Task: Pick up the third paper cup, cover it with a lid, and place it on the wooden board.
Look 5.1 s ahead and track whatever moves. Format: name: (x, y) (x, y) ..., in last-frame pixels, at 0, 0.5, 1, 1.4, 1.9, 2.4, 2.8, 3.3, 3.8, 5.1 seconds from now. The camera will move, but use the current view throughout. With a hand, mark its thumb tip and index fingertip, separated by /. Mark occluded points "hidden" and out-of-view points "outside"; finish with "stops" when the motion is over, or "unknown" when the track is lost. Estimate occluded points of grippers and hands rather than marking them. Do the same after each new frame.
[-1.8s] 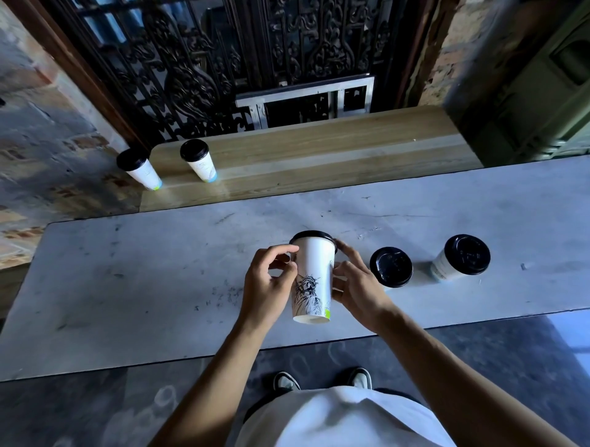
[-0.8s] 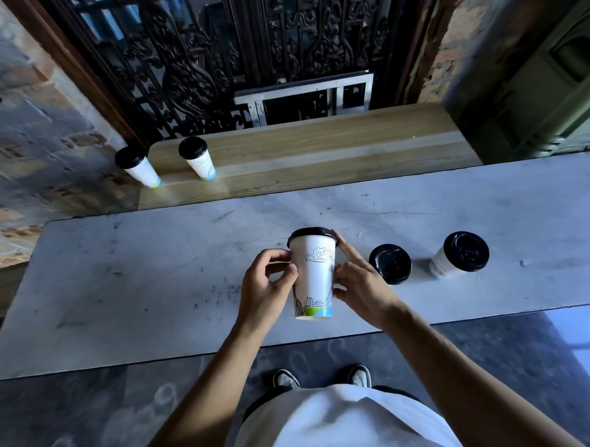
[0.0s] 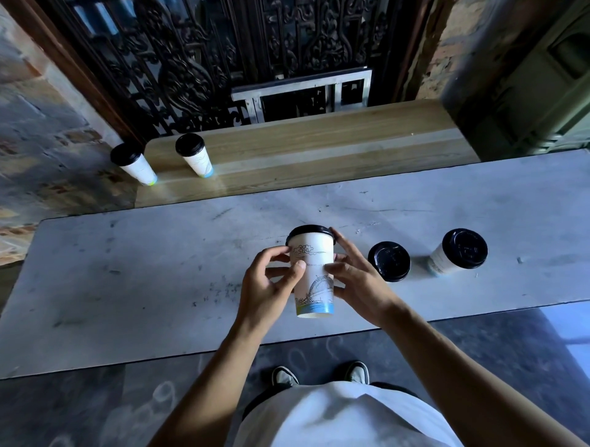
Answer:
white paper cup with black lid: (313, 270) (308, 270) (315, 273) (314, 275) (312, 273) (312, 273) (310, 273) (310, 271) (299, 267) (260, 140)
left hand: (301, 262)/(290, 250) (290, 261)/(292, 248) (286, 276)/(297, 248) (292, 275)/(301, 257) (305, 273)/(294, 253) (294, 273)/(295, 258) (298, 269)/(291, 260) (299, 274)/(293, 265) (287, 274)/(284, 264) (259, 166)/(250, 147)
right hand: (325, 271)/(325, 232) (326, 274)/(323, 240) (322, 275)/(321, 239) (319, 272)/(323, 237) (331, 267)/(326, 234) (330, 270)/(322, 244) (328, 274)/(320, 245) (324, 275)/(323, 245) (309, 267)/(301, 263) (265, 161)/(269, 141)

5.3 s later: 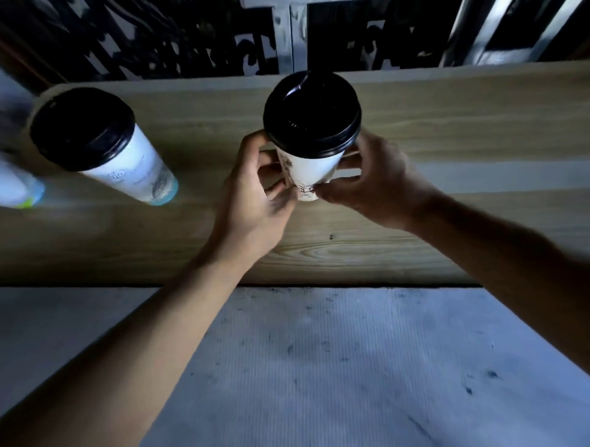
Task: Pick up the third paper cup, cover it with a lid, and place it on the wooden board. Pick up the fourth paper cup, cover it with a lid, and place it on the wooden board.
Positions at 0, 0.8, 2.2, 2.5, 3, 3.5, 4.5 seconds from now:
white paper cup with black lid: (311, 135) (310, 147) stops
left hand: (293, 196)/(279, 149) (299, 208)/(261, 153) outside unknown
right hand: (314, 190)/(320, 137) (337, 193)/(355, 124) unknown

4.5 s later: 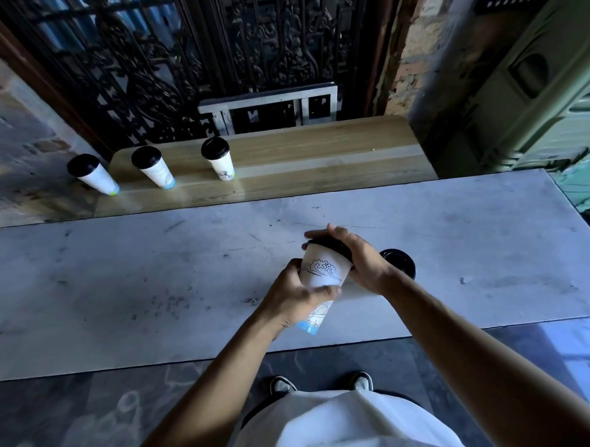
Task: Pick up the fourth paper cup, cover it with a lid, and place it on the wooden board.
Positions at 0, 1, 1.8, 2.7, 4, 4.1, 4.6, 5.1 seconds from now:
white paper cup with black lid: (322, 281) (318, 271) (316, 269) (318, 271) (320, 271) (320, 271) (315, 266) (318, 263)
left hand: (339, 288)/(322, 273) (296, 247)/(294, 239) (308, 262)/(302, 250) (297, 265)/(303, 255) (327, 267)/(305, 234) (326, 266)/(303, 234) (315, 255)/(296, 233) (309, 253)/(299, 237)
right hand: (328, 225)/(310, 232) (333, 250)/(324, 238) (336, 261)/(332, 232) (329, 262)/(328, 234) (344, 233)/(325, 243) (343, 233)/(324, 241) (336, 240)/(318, 241) (333, 256)/(326, 233)

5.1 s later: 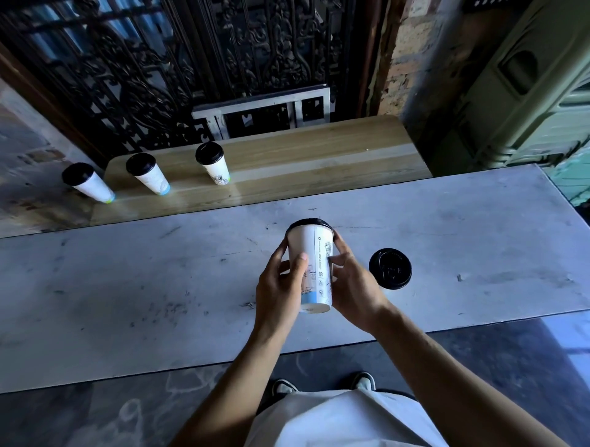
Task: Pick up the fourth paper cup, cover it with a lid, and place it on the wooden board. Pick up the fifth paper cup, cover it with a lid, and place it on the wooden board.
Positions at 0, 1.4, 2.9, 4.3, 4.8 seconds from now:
white paper cup with black lid: (313, 265) (314, 266) (269, 245) (276, 149) (277, 152)
left hand: (303, 255)/(293, 239) (302, 259)/(294, 255) (266, 252)/(261, 243) (274, 174)/(266, 159) (278, 179)/(258, 161)
right hand: (328, 257)/(321, 235) (331, 260)/(328, 240) (289, 255)/(282, 242) (285, 168)/(287, 152) (292, 176)/(296, 153)

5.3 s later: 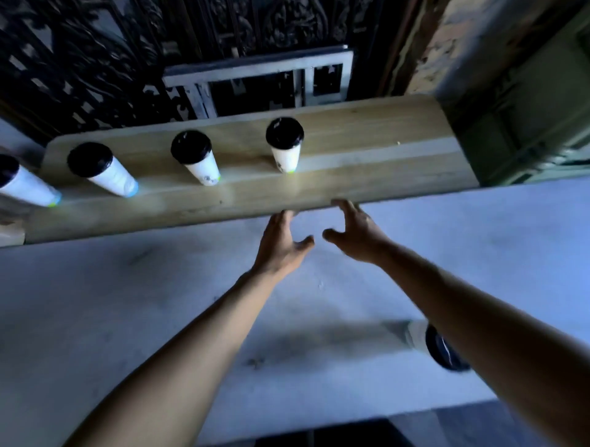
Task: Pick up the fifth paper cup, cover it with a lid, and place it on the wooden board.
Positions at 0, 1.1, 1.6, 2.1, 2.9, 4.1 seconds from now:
white paper cup with black lid: (437, 345) (455, 340) (489, 357) (485, 353) (513, 370) (508, 349)
left hand: (310, 237)/(294, 212) (442, 367)/(426, 331) (492, 335)/(452, 284) (496, 329)/(453, 297) (559, 387)/(451, 305) (529, 324)/(464, 290)
right hand: (327, 230)/(336, 199) (478, 350)/(478, 329) (511, 296)/(482, 298) (504, 306)/(476, 300) (517, 345)/(480, 306) (532, 286)/(505, 291)

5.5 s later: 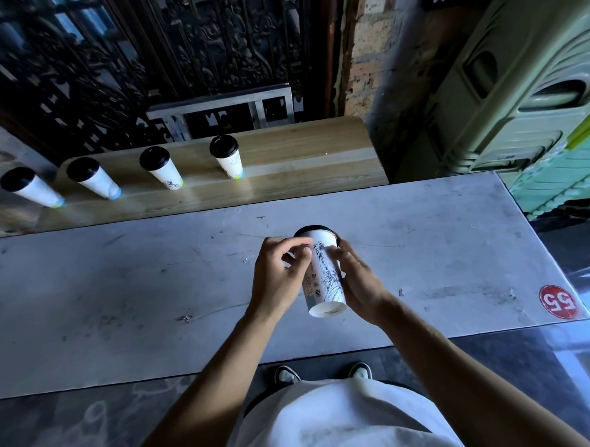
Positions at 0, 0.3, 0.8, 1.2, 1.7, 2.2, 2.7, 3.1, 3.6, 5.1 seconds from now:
white paper cup with black lid: (322, 270) (320, 265) (317, 266) (319, 269) (324, 266) (320, 260) (318, 262) (319, 258) (316, 257) (295, 241)
left hand: (304, 249)/(310, 240) (304, 245)/(303, 238) (296, 249)/(303, 240) (291, 260)/(304, 249) (301, 253)/(304, 254) (303, 256)/(301, 248) (291, 269)/(304, 247) (294, 265)/(300, 250) (304, 262)/(300, 250) (286, 258)/(278, 237)
right hand: (330, 248)/(321, 236) (339, 245)/(331, 228) (333, 261)/(322, 248) (340, 261)/(328, 237) (344, 259)/(329, 242) (340, 253)/(336, 225) (336, 259)/(331, 232) (340, 265)/(332, 229) (334, 262)/(329, 235) (311, 252)/(302, 246)

